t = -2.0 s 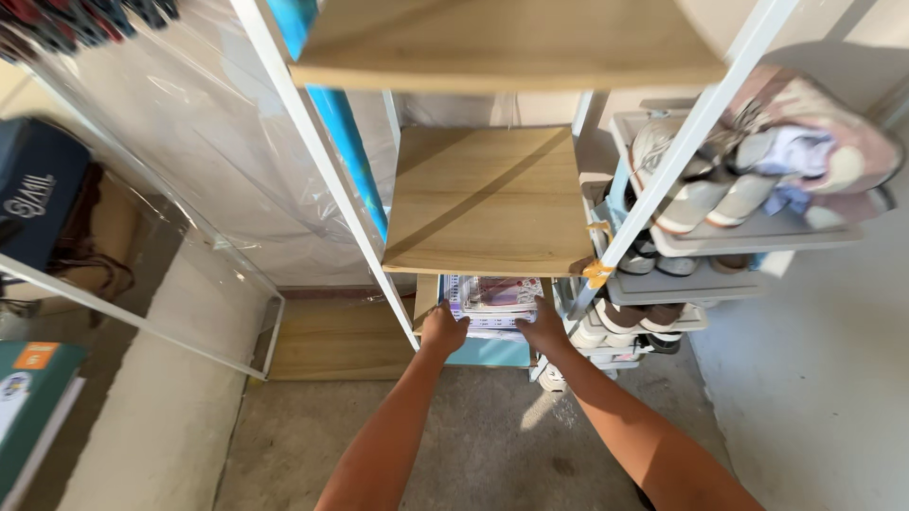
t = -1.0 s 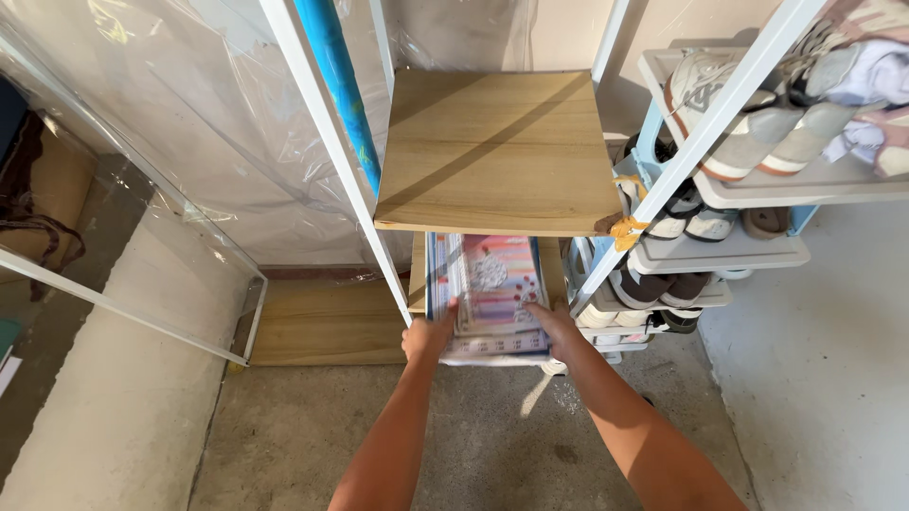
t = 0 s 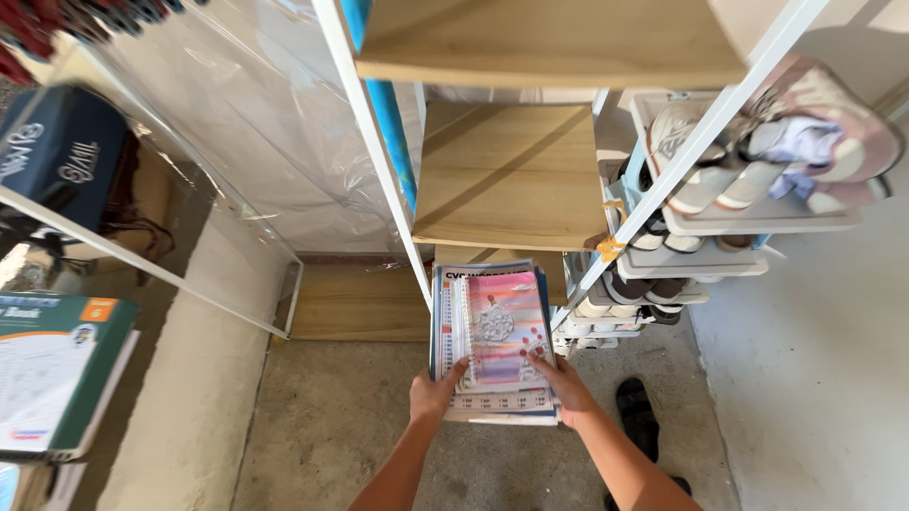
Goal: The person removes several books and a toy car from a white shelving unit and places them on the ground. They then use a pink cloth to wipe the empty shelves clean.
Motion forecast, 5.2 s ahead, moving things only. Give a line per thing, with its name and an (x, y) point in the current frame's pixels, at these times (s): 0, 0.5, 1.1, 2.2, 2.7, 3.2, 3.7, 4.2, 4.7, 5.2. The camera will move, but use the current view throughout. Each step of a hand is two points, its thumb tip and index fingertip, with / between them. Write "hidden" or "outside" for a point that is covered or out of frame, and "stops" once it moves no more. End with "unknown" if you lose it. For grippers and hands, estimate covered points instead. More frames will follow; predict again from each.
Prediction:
stack of books with pink spiral notebook on top: (493, 336) (482, 392) (328, 410) outside outside outside outside outside outside outside
left hand: (466, 365)/(448, 383) (435, 466)/(411, 480) outside outside outside outside outside outside outside outside
right hand: (529, 357)/(531, 358) (537, 442)/(533, 433) outside/(341, 471) outside outside outside outside outside outside outside

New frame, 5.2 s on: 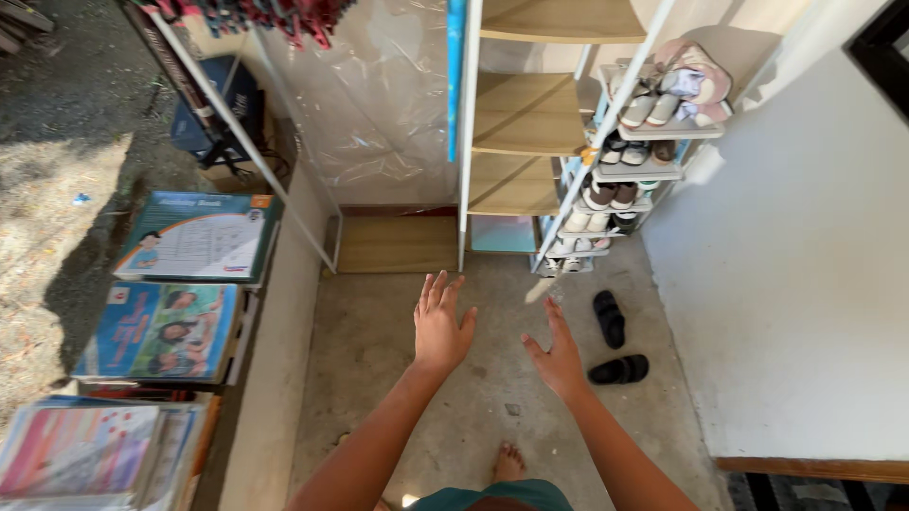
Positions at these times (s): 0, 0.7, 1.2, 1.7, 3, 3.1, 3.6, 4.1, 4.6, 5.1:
pink and teal bathroom scale: (503, 230) (503, 230) (503, 230) (503, 230) (497, 242) (497, 247) (499, 253) (508, 256) (510, 221) (461, 186)
left hand: (471, 311)/(458, 279) (527, 233)/(516, 207) (513, 212)/(505, 193) (493, 249)/(486, 237) (472, 256)/(465, 254) (473, 259)/(465, 257) (472, 265)/(463, 266) (472, 268)/(468, 275) (464, 234)/(459, 242) (423, 231)/(410, 228)
right hand: (525, 338)/(548, 300) (557, 248)/(573, 218) (528, 224)/(539, 199) (514, 260)/(523, 240) (529, 254)/(530, 256) (529, 256)/(527, 264) (529, 263)/(525, 267) (547, 266)/(543, 276) (563, 234)/(555, 248) (527, 212)/(519, 215)

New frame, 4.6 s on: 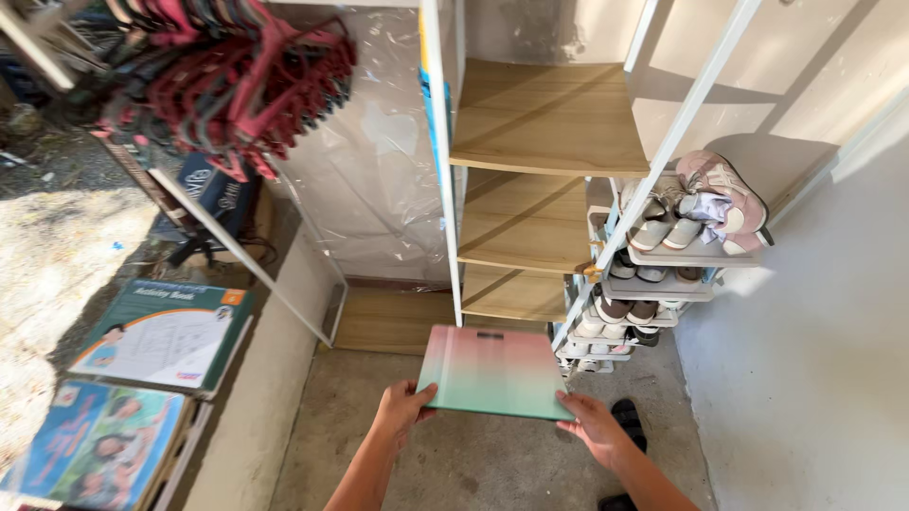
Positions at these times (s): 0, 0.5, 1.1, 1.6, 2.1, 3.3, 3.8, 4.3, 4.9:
pink and teal bathroom scale: (493, 370) (418, 345) (264, 442) outside outside outside outside outside outside
left hand: (433, 383)/(431, 387) (357, 411)/(347, 399) outside outside outside outside outside outside outside
right hand: (562, 391)/(554, 402) (508, 373)/(502, 368) (380, 407)/(387, 406) outside outside outside outside outside outside

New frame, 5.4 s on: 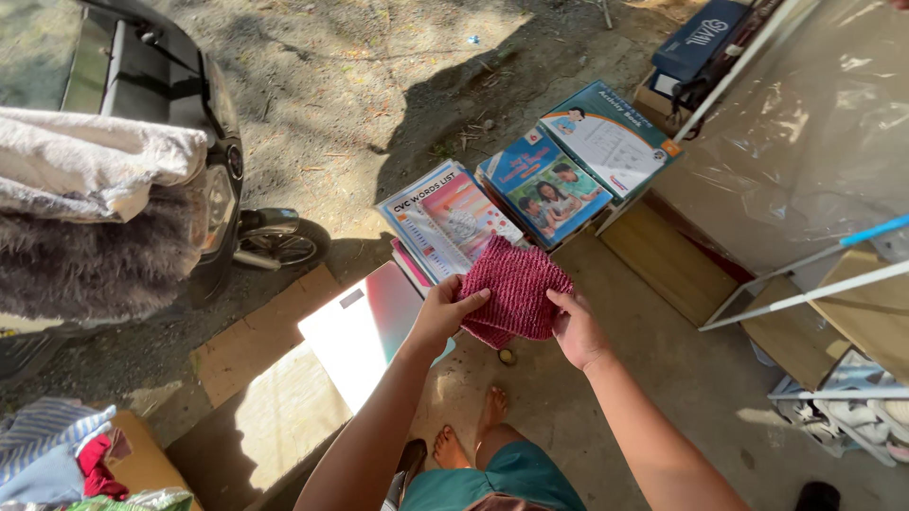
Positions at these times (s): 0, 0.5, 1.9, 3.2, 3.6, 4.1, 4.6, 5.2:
pink knitted cloth: (514, 292) (791, 368) outside outside outside outside outside outside
left hand: (485, 290)/(484, 287) (727, 353)/(730, 321) outside outside outside outside outside outside
right hand: (555, 296)/(548, 283) (750, 360)/(772, 344) outside outside outside outside outside outside

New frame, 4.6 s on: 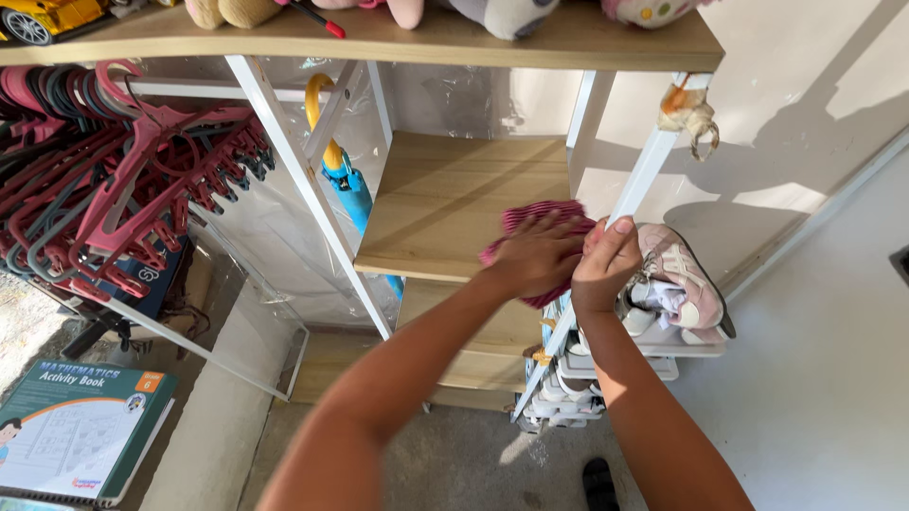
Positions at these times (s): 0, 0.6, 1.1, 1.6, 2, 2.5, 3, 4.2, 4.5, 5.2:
pink knitted cloth: (540, 248) (529, 264) (523, 269) (317, 238) (313, 194) (240, 125) (441, 107) (629, 254) (647, 186) (475, 218)
left hand: (575, 259)/(578, 240) (553, 263)/(552, 234) (542, 274)/(537, 257) (292, 259)/(321, 245) (328, 206)/(284, 188) (287, 165)/(203, 112) (480, 153)/(435, 71) (615, 256)/(612, 209) (640, 208)/(629, 163) (509, 209)/(473, 187)
right hand: (627, 223)/(597, 239) (633, 218)/(600, 234) (626, 216)/(596, 233) (622, 222)/(593, 231) (618, 227)/(600, 232) (360, 237)/(357, 187) (439, 214)/(447, 138) (663, 140)/(693, 127) (665, 142)/(679, 127) (647, 192)/(609, 216)

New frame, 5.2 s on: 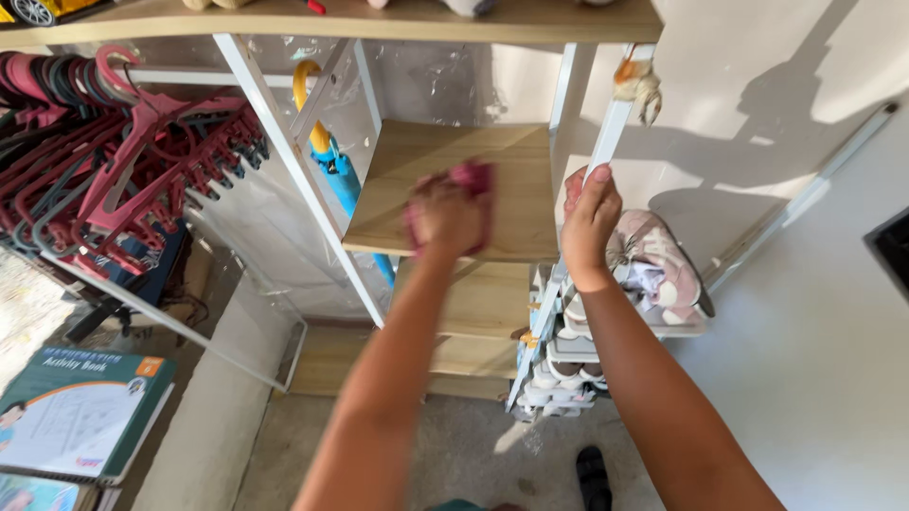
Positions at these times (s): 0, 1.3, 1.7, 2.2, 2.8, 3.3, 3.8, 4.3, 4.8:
pink knitted cloth: (454, 204) (422, 172) (465, 242) (511, 232) (518, 225) (520, 139) (421, 174) (393, 237) (275, 185)
left hand: (486, 194)/(452, 175) (446, 162)/(416, 143) (470, 241)/(460, 226) (536, 223)/(524, 199) (550, 222)/(559, 205) (535, 131)/(524, 116) (442, 160)/(417, 138) (392, 239)/(389, 225) (276, 201)/(258, 195)
right hand: (605, 168)/(575, 194) (595, 161)/(566, 184) (596, 163)/(569, 186) (592, 164)/(565, 182) (596, 164)/(571, 184) (592, 158)/(569, 180) (589, 159)/(566, 180) (587, 162)/(569, 182) (578, 167)/(558, 179)

